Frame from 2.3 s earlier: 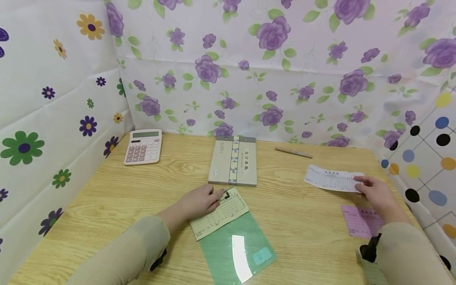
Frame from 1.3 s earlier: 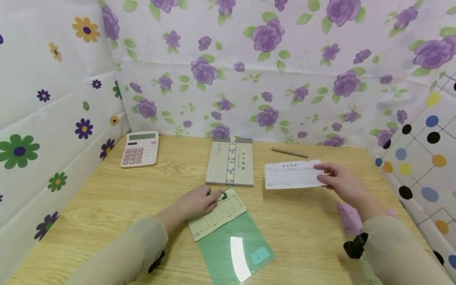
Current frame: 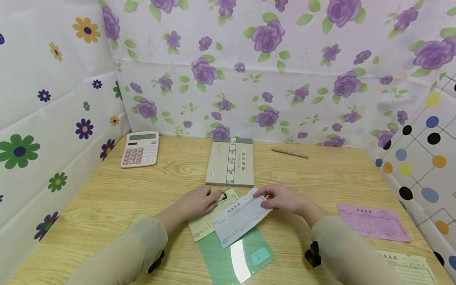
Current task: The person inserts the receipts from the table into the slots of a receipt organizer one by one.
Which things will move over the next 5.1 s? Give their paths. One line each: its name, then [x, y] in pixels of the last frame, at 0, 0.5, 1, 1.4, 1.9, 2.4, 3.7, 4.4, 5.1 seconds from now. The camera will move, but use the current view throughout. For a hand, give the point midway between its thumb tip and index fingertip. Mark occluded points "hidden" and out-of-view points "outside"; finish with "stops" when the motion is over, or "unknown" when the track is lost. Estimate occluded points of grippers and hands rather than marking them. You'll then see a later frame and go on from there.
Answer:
white receipt: [241, 218] [226, 224] [221, 224] [218, 224] [217, 223] [216, 216] [219, 214] stops
right hand: [254, 199] [239, 205] [235, 205] [231, 207] [229, 208] [227, 202] [246, 198] [287, 197] [327, 200]

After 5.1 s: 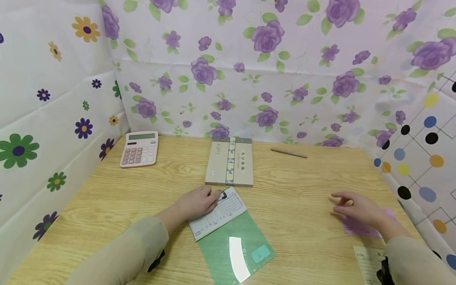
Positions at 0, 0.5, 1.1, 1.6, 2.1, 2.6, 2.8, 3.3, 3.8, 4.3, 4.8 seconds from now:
pink receipt: [366, 226] [366, 226] [366, 226] [369, 218] [367, 219] [363, 217] [360, 217] [344, 201] [322, 196] [299, 195] [273, 201]
right hand: [326, 199] [356, 205] [370, 215] [372, 213] [372, 215] [369, 210] [366, 207] [350, 191] [330, 183] [308, 180] [280, 184]

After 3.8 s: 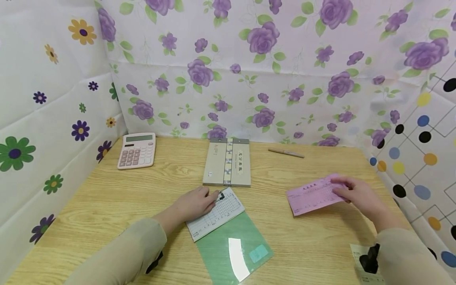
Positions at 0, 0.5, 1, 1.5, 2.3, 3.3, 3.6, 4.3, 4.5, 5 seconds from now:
pink receipt: [317, 195] [294, 194] [269, 200] [246, 212] [224, 224] [214, 221] [213, 218] [214, 215] stops
right hand: [326, 183] [304, 180] [277, 184] [255, 192] [233, 201] [226, 204] [224, 201] [223, 198] [223, 198] [244, 199]

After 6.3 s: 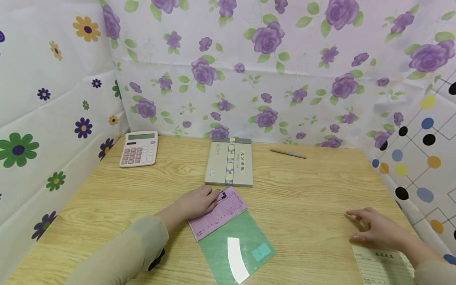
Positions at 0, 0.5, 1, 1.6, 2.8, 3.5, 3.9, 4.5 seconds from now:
yellow receipt: [385, 266] [385, 266] [389, 263] [369, 247] [358, 229] [356, 230] stops
right hand: [341, 222] [346, 225] [345, 228] [332, 213] [358, 220] [367, 225] stops

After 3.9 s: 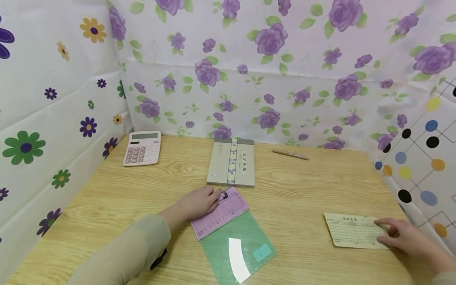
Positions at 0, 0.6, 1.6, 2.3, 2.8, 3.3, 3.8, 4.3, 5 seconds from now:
yellow receipt: [357, 231] [356, 229] [327, 211] [298, 195] [270, 199] [247, 208] [231, 219] [221, 221] [219, 221]
right hand: [368, 227] [367, 225] [341, 203] [313, 188] [284, 187] [261, 192] [244, 200] [235, 202] [231, 204]

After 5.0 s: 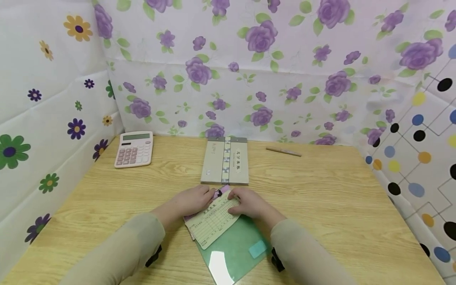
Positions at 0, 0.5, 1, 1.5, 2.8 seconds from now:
yellow receipt: [213, 220] [212, 215] [212, 213] [213, 213] [248, 208]
green translucent clipboard: [227, 240] [225, 237] [225, 236] [226, 237] [253, 236]
right hand: [225, 203] [223, 200] [222, 198] [222, 198] [262, 207]

